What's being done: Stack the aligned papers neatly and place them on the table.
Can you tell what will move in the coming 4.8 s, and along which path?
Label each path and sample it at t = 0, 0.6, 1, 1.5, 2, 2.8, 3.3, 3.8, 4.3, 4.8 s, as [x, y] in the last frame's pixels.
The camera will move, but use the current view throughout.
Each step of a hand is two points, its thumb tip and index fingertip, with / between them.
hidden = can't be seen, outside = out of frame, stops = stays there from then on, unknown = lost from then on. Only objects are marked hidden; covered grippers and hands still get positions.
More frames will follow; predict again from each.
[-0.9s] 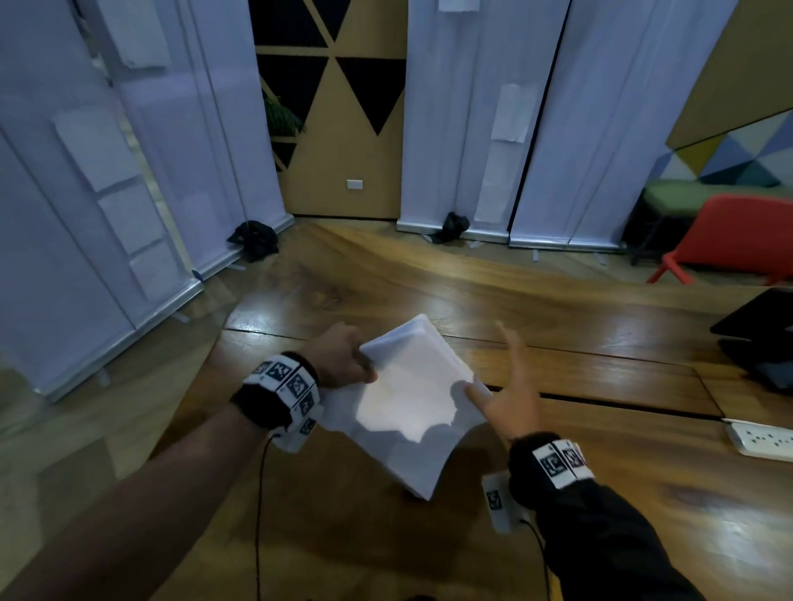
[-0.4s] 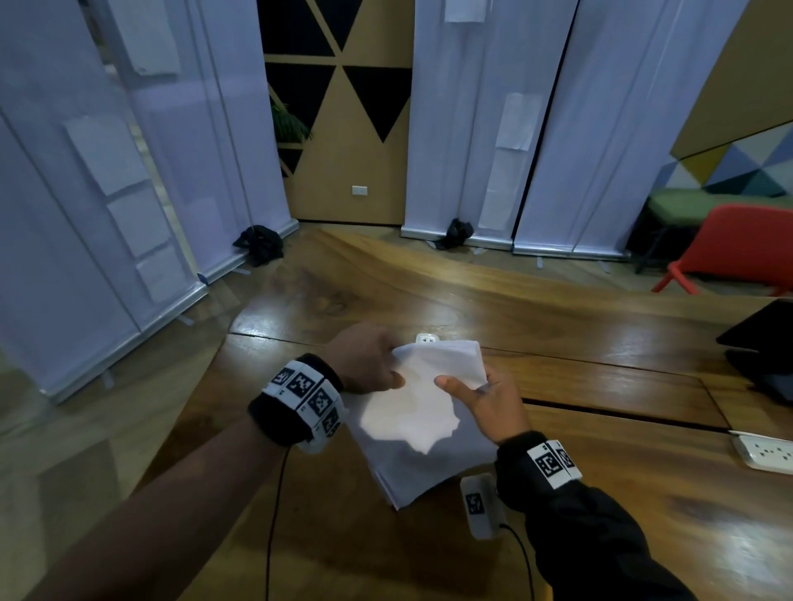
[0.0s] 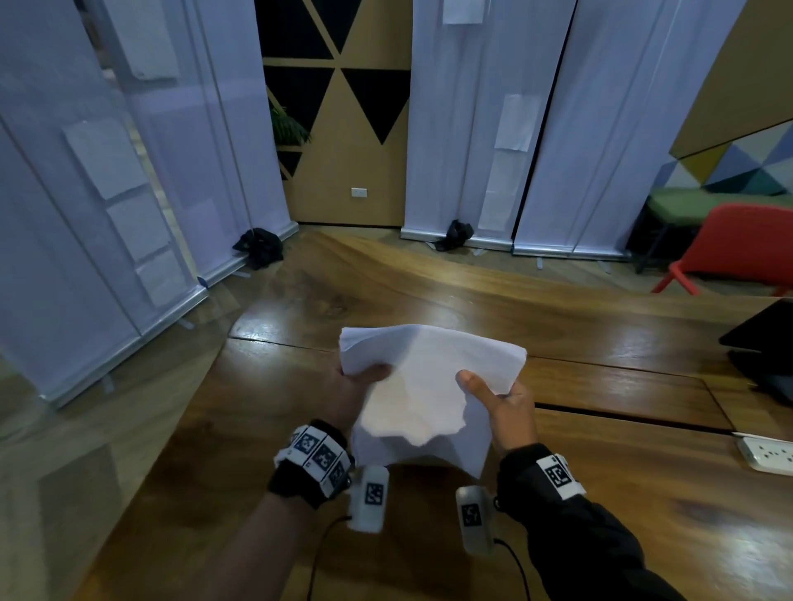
stack of white papers: [425, 399] [424, 403] [424, 403] [428, 403] [428, 402] [428, 403] [428, 402] [427, 402] [428, 416] [419, 460]
left hand: [393, 374]/[386, 354] [392, 390]/[383, 365] [392, 353]/[368, 350] [378, 345]/[370, 350] [373, 337]/[366, 347] [368, 337]/[346, 334] [370, 337]/[367, 337] [364, 332]/[371, 353] [406, 409]/[392, 396] [406, 419]/[388, 421]
right hand: [461, 378]/[469, 364] [456, 393]/[479, 369] [460, 400]/[480, 371] [490, 352]/[494, 355] [503, 364]/[504, 360] [515, 348]/[504, 361] [520, 358]/[504, 360] [512, 351]/[502, 360] [527, 333]/[499, 351] [452, 482]/[455, 482]

